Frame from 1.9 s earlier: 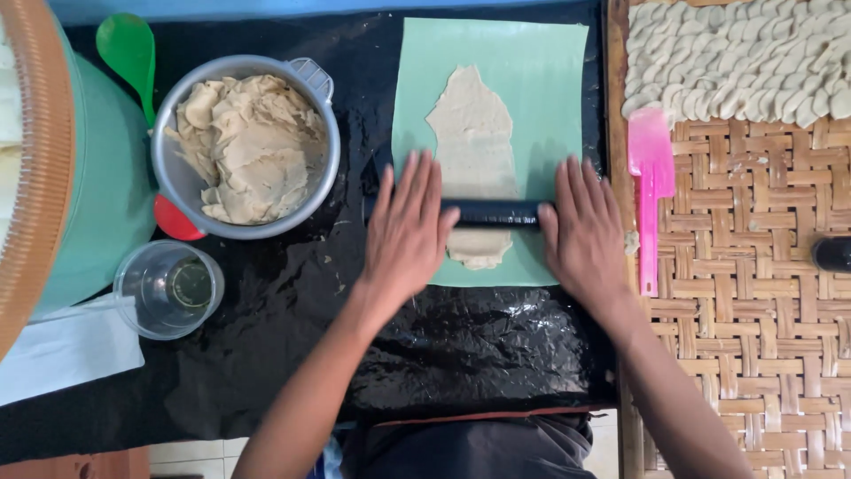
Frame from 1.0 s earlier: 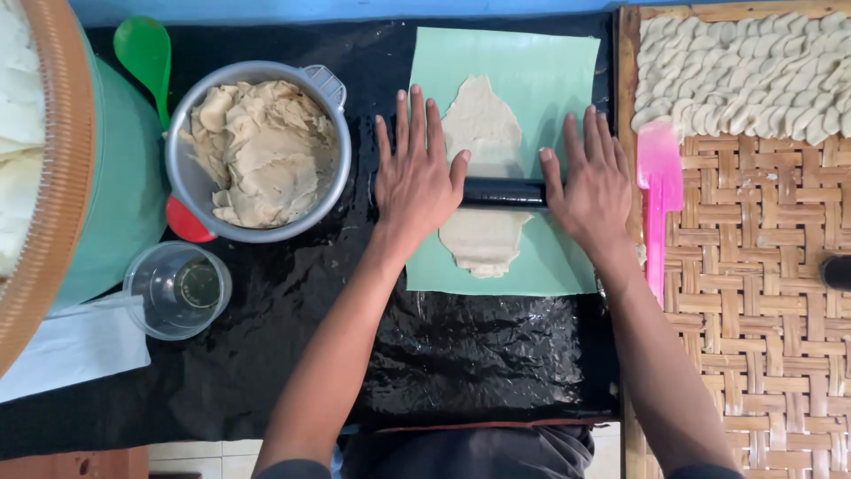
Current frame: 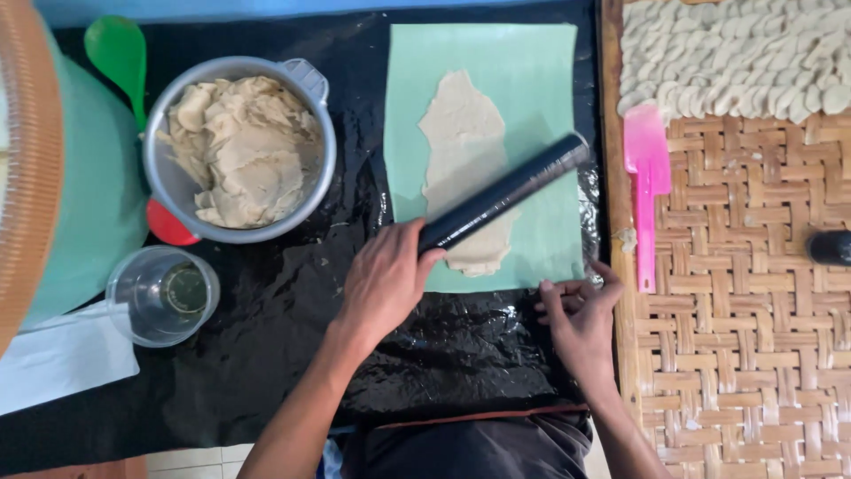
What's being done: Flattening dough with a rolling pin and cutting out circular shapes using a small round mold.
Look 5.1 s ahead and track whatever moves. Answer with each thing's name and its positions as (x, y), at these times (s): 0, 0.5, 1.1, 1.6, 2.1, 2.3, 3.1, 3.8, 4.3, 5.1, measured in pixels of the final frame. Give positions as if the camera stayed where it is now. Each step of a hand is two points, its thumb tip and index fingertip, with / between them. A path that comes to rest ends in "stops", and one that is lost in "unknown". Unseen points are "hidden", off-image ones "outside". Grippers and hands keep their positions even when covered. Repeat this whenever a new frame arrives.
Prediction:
black rolling pin: (489, 202) (478, 221) (471, 283) (468, 285) (473, 248) (473, 274) (474, 224) (475, 245) (466, 174) (476, 244)
light green mat: (484, 157) (476, 146) (458, 168) stops
flattened dough sheet: (467, 173) (456, 165) (449, 194) stops
left hand: (441, 256)/(421, 223) (419, 284)/(402, 246) (431, 311)/(439, 265) (454, 303)/(447, 249) (451, 206)/(422, 150) (456, 278)/(430, 225) (463, 185)/(432, 128) (457, 263)/(438, 214) (444, 123)/(408, 67) (455, 259)/(428, 211)
right hand: (548, 288)/(589, 267) (563, 244)/(587, 223) (584, 257)/(600, 214) (538, 270)/(552, 224) (539, 184)/(562, 141) (540, 249)/(564, 201) (518, 172)/(536, 132) (521, 258)/(542, 213) (510, 110)/(528, 70) (533, 246)/(549, 203)

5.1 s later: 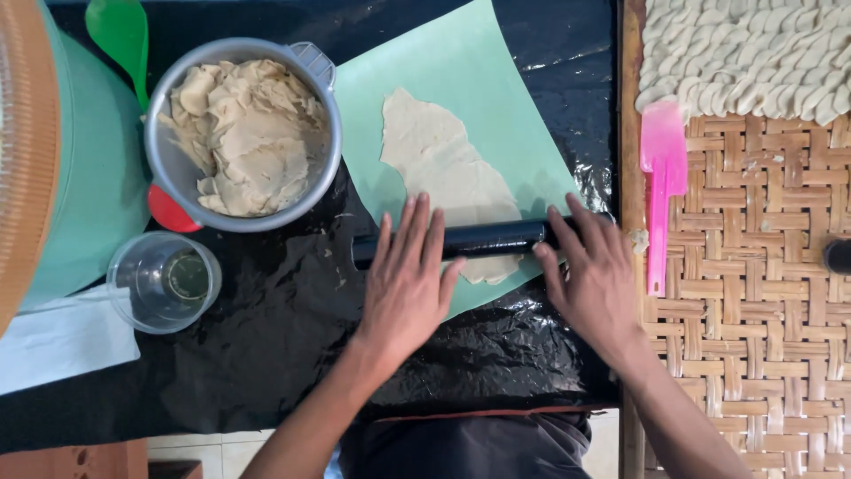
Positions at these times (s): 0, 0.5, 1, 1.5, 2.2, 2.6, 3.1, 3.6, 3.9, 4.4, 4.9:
black rolling pin: (481, 241) (476, 266) (470, 290) (439, 235) (434, 280) (390, 269) (363, 238) (424, 235) (454, 245) (489, 296) (516, 278)
light green mat: (467, 157) (467, 157) (463, 177) (465, 180) (502, 166) stops
flattened dough sheet: (455, 185) (455, 185) (447, 201) (452, 205) (472, 183) stops
left hand: (459, 256)/(434, 205) (437, 301)/(444, 258) (426, 336)/(404, 287) (420, 301)/(390, 259) (430, 321)/(419, 278) (415, 287)/(378, 231) (385, 257)/(355, 224) (439, 256)/(413, 216) (472, 287)/(417, 229) (484, 346)/(466, 307) (471, 311)/(442, 272)
right hand: (540, 245)/(558, 202) (556, 269)/(572, 222) (576, 203)/(600, 201) (571, 247)/(558, 256) (501, 273)/(508, 236) (439, 242)/(439, 188) (362, 125)/(376, 73) (446, 148)/(460, 110) (484, 208)/(489, 154) (539, 303)/(546, 258) (537, 333)/(526, 310)

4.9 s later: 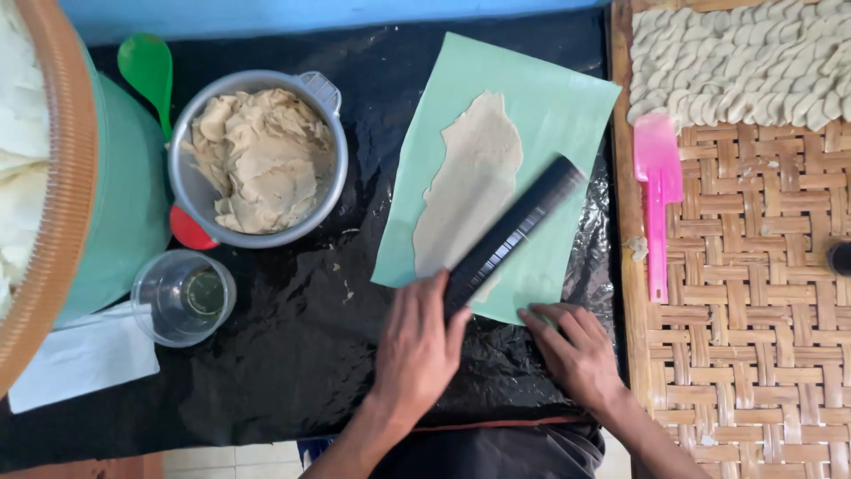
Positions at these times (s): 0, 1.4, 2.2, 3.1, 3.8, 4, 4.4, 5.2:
black rolling pin: (499, 253) (353, 191) stops
pink spatula: (657, 197) (393, 210) (190, 169) (194, 150) (150, 255) (153, 253) (191, 224) (243, 196)
gray bowl of dough: (258, 160) (258, 160) (251, 152) (236, 146) (230, 124) (221, 130) stops
left hand: (468, 310)/(439, 273) (405, 238)/(395, 233) (203, 155)/(188, 136) (235, 135)/(210, 132) (181, 222)/(156, 222) (188, 210)/(154, 219) (219, 187)/(183, 190) (261, 159)/(246, 168)
right hand: (536, 334)/(523, 310) (416, 296)/(418, 248) (317, 173)/(342, 117) (307, 171)/(330, 108) (321, 120)/(332, 84) (324, 122)/(345, 90) (313, 141)/(322, 94) (310, 147)/(317, 91)

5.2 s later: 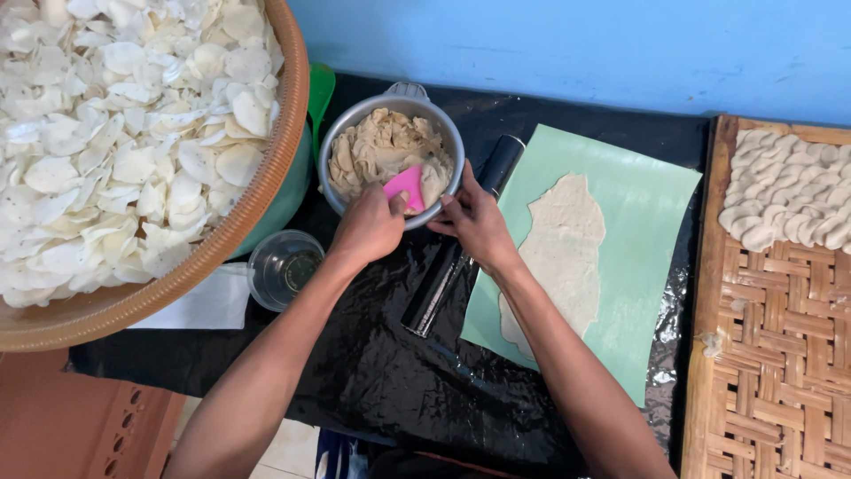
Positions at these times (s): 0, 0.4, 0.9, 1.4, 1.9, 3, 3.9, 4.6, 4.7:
pink spatula: (378, 220) (380, 220) (385, 217) (382, 212) (395, 226) (521, 369) (525, 387) stops
gray bowl of dough: (391, 162) (394, 164) (393, 162) (389, 165) (403, 177) stops
small dough lump: (433, 180) (438, 175) (436, 163) (431, 151) (451, 163) (601, 335) (593, 335) (587, 340) (585, 343)
left hand: (403, 195)/(385, 199) (408, 188)/(401, 205) (403, 183)/(394, 210) (401, 181)/(403, 200) (412, 202)/(413, 223) (563, 358)/(561, 314) (536, 395)/(552, 340) (528, 395)/(545, 342) (532, 391)/(542, 334)
right hand: (446, 195)/(463, 155) (442, 202)/(465, 159) (443, 201)/(467, 159) (439, 202)/(461, 161) (456, 225)/(475, 187) (609, 398)/(649, 375) (607, 401)/(628, 370) stops

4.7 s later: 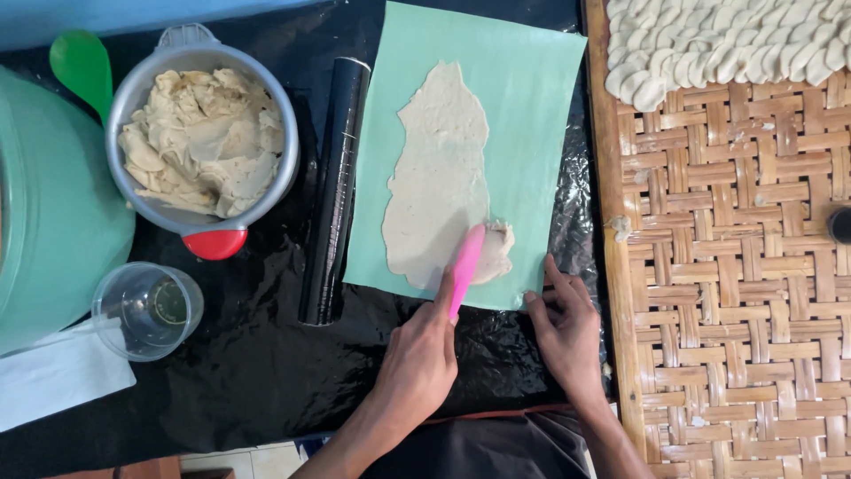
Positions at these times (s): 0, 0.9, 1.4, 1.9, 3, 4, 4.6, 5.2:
black rolling pin: (334, 192) (334, 192) (334, 192) (326, 197) (473, 276) (471, 267) (478, 279) (477, 275)
pink spatula: (449, 314) (472, 313) (374, 262) (231, 184) stops
left hand: (452, 324)/(445, 263) (471, 331)/(477, 260) (382, 275)/(357, 211) (326, 248)/(309, 236) (424, 300)/(443, 256) (451, 290)/(449, 242) (467, 294)/(448, 230) (469, 286)/(443, 223)
right hand: (529, 296)/(547, 256) (530, 299)/(547, 259) (530, 294)/(547, 255) (542, 285)/(556, 244) (541, 280)/(553, 239) (527, 279)/(556, 234) (526, 270)/(545, 217) (524, 266)/(554, 208)

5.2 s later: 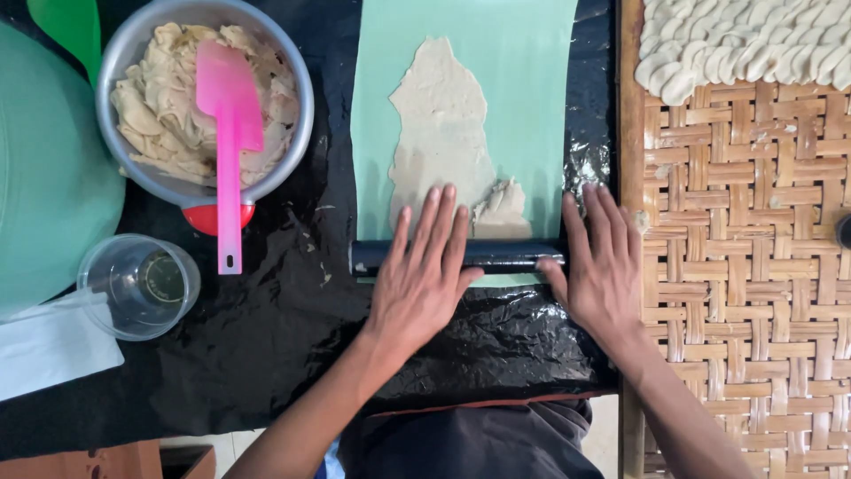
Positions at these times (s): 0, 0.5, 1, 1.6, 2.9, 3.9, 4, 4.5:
black rolling pin: (484, 258) (483, 284) (484, 250) (485, 270) (492, 221) (487, 203) (483, 199) (482, 171)
left hand: (483, 269)/(460, 203) (444, 303)/(468, 267) (483, 232)/(459, 172) (482, 287)/(460, 225) (489, 162)/(454, 97) (479, 225)/(471, 168) (482, 212)/(463, 152) (492, 147)/(463, 79)
right hand: (539, 252)/(574, 195) (535, 310)/(556, 263) (543, 235)/(575, 176) (538, 280)/(572, 220) (558, 148)/(581, 98) (551, 182)/(563, 136) (545, 168)/(556, 120) (524, 39)/outside

